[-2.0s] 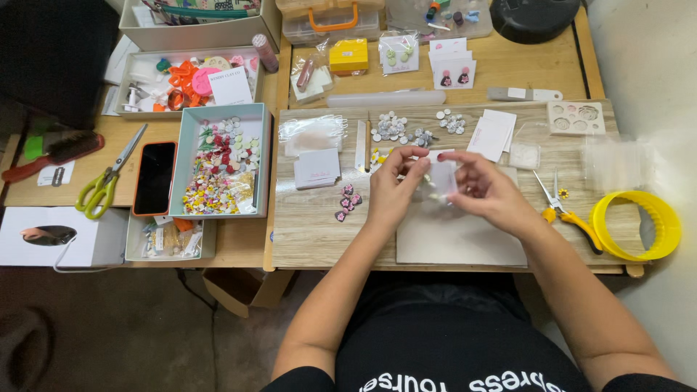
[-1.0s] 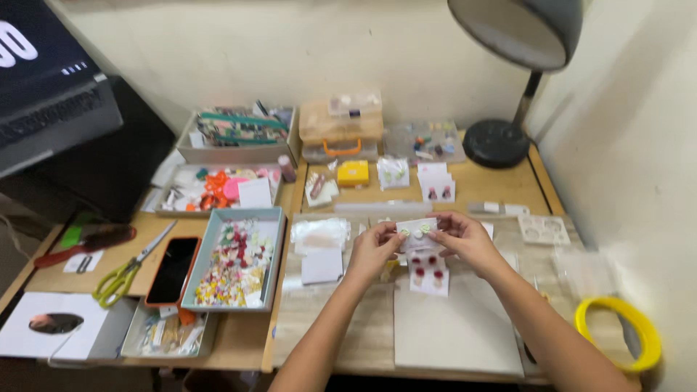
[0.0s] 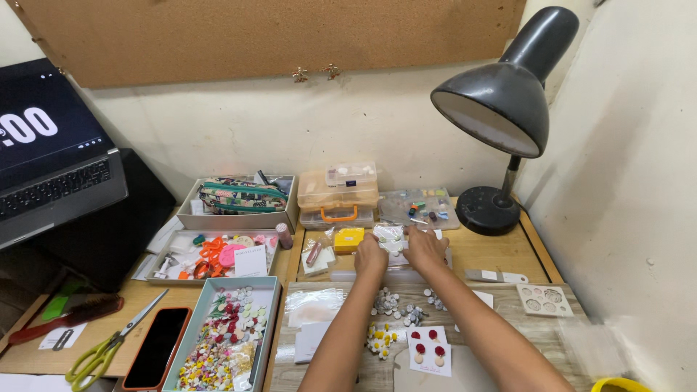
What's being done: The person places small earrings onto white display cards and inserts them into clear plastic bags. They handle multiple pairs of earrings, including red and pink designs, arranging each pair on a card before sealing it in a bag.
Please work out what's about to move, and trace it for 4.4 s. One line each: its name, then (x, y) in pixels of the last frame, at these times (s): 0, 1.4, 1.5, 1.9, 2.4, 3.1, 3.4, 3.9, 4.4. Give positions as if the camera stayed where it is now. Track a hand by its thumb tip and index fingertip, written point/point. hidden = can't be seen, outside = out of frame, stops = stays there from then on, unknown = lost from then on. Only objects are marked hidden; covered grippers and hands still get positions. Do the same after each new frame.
left hand: (379, 251)/(377, 242) (416, 379)/(406, 342) (420, 379)/(410, 338) (424, 372)/(408, 339) (428, 376)/(411, 343) (428, 377)/(413, 347) stops
right hand: (406, 251)/(407, 233) (451, 374)/(448, 344) (452, 374)/(448, 345) (453, 376)/(445, 347) (454, 377)/(446, 346) (453, 379)/(445, 347) (455, 379)/(446, 348) (454, 366)/(448, 351) (453, 365)/(448, 352)

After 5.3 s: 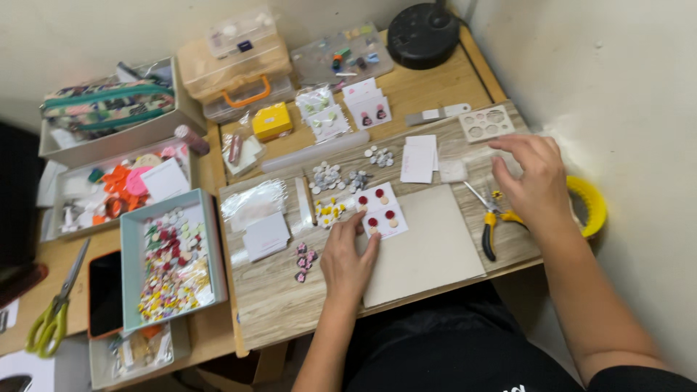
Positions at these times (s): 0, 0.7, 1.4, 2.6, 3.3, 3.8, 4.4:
small clear plastic bag: hidden hidden (528, 159) (381, 227) (372, 226) (376, 227) (380, 239)
left hand: (377, 236)/(363, 215) (377, 234)/(363, 210) (376, 234)/(362, 211) (349, 233)/(363, 219) (354, 229)/(354, 225) (360, 233)/(361, 232) (374, 235)/(368, 233)
right hand: (496, 157)/(490, 146) (507, 170)/(519, 151) (528, 156)/(528, 151) (386, 224)/(382, 222) (385, 225)/(382, 204) (383, 227)/(391, 201) (376, 245)/(371, 234)

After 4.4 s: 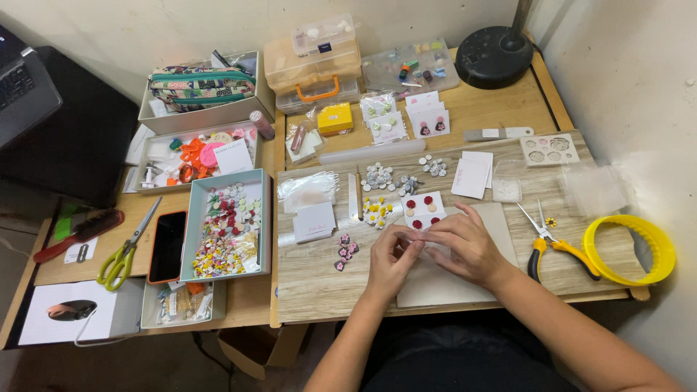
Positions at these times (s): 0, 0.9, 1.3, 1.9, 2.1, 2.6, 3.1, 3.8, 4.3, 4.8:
left hand: (423, 240)/(417, 237) (420, 238)/(414, 239) (405, 232)/(400, 233) (430, 251)/(418, 252) (428, 249)/(419, 254) (424, 246)/(413, 252) (422, 245)/(412, 250) (424, 241)/(420, 244) (420, 238)/(418, 234) (418, 238)/(411, 229)
right hand: (424, 250)/(422, 238) (426, 241)/(431, 240) (432, 236)/(436, 236) (432, 247)/(437, 247) (431, 249)/(435, 250) (429, 247)/(441, 248) (430, 243)/(431, 236) (433, 235)/(441, 236) (441, 229)/(449, 231) (446, 232)/(452, 232)

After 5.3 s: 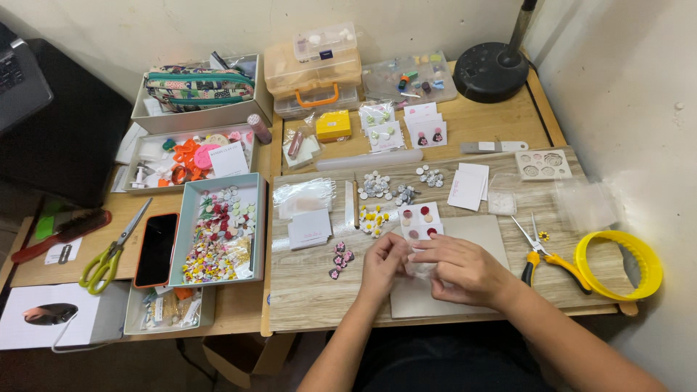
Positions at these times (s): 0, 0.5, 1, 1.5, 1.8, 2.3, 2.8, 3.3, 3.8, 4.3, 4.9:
white card with red earrings: (424, 233) (424, 233) (424, 233) (424, 233) (424, 233) (430, 241) (447, 244) (494, 243) (486, 231) (458, 236) (462, 233)
small clear plastic bag: (417, 265) (411, 259) (404, 247) (383, 239) (377, 223) (377, 223) (379, 230) (398, 249) (405, 248) (418, 259) (421, 252)
left hand: (403, 241)/(406, 248) (406, 240)/(410, 240) (397, 236)/(397, 241) (388, 233)/(386, 240) (381, 231)/(379, 238) (377, 230)/(376, 236) (378, 231)/(376, 231) (391, 239)/(396, 233) (392, 241)/(401, 242) (399, 250)/(414, 252) (416, 251)/(402, 222)
right hand: (425, 274)/(438, 279) (424, 270)/(433, 273) (426, 260)/(426, 262) (426, 263)/(425, 261) (438, 232)/(437, 223) (438, 249)/(445, 228) (465, 239)/(459, 231) (501, 227)/(480, 228) (496, 220)/(477, 216) (469, 227)/(460, 219) (471, 224)/(462, 216)

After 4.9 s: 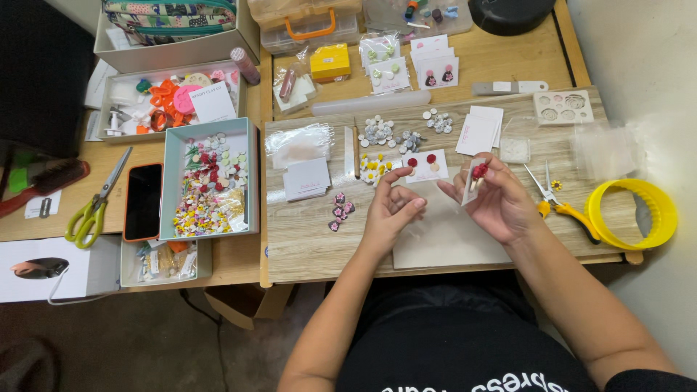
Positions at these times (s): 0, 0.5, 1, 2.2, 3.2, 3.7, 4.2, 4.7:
white card with red earrings: (474, 181) (478, 182) (487, 164) (452, 175) (461, 178) (447, 180) (439, 190) (437, 191)
left hand: (422, 201)/(407, 171) (421, 195)/(426, 195) (416, 196)/(415, 199) (413, 194)/(413, 196) (414, 193)/(416, 196) (415, 194)/(416, 197) (416, 193)/(417, 196) (417, 193)/(413, 179)
right hand: (485, 171)/(475, 162) (489, 174)/(480, 164) (500, 160)/(496, 151) (475, 173)/(477, 166) (471, 161)/(467, 156) (467, 168)/(467, 159) (460, 184)/(459, 175) (456, 186)/(451, 178)

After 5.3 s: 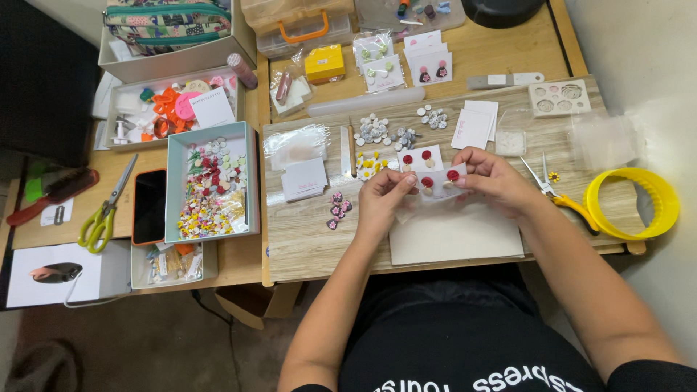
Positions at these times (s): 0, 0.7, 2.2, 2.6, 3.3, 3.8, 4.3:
white card with red earrings: (441, 184) (443, 184) (439, 186) (438, 180) (425, 191) (419, 195) (419, 192)
small clear plastic bag: (436, 194) (438, 193) (433, 189) (423, 185) (424, 193) stops
left hand: (413, 178)/(409, 181) (421, 174)/(417, 175) (401, 168)/(419, 171) (386, 164)/(417, 169) (385, 162)/(422, 162) (382, 162)/(417, 151) (382, 165)/(420, 151)
right hand: (456, 181)/(451, 166) (452, 191)/(451, 170) (447, 190)/(446, 190) (465, 183)/(446, 184) (451, 186)/(441, 180) (443, 193)/(440, 192) (446, 190)/(446, 180)

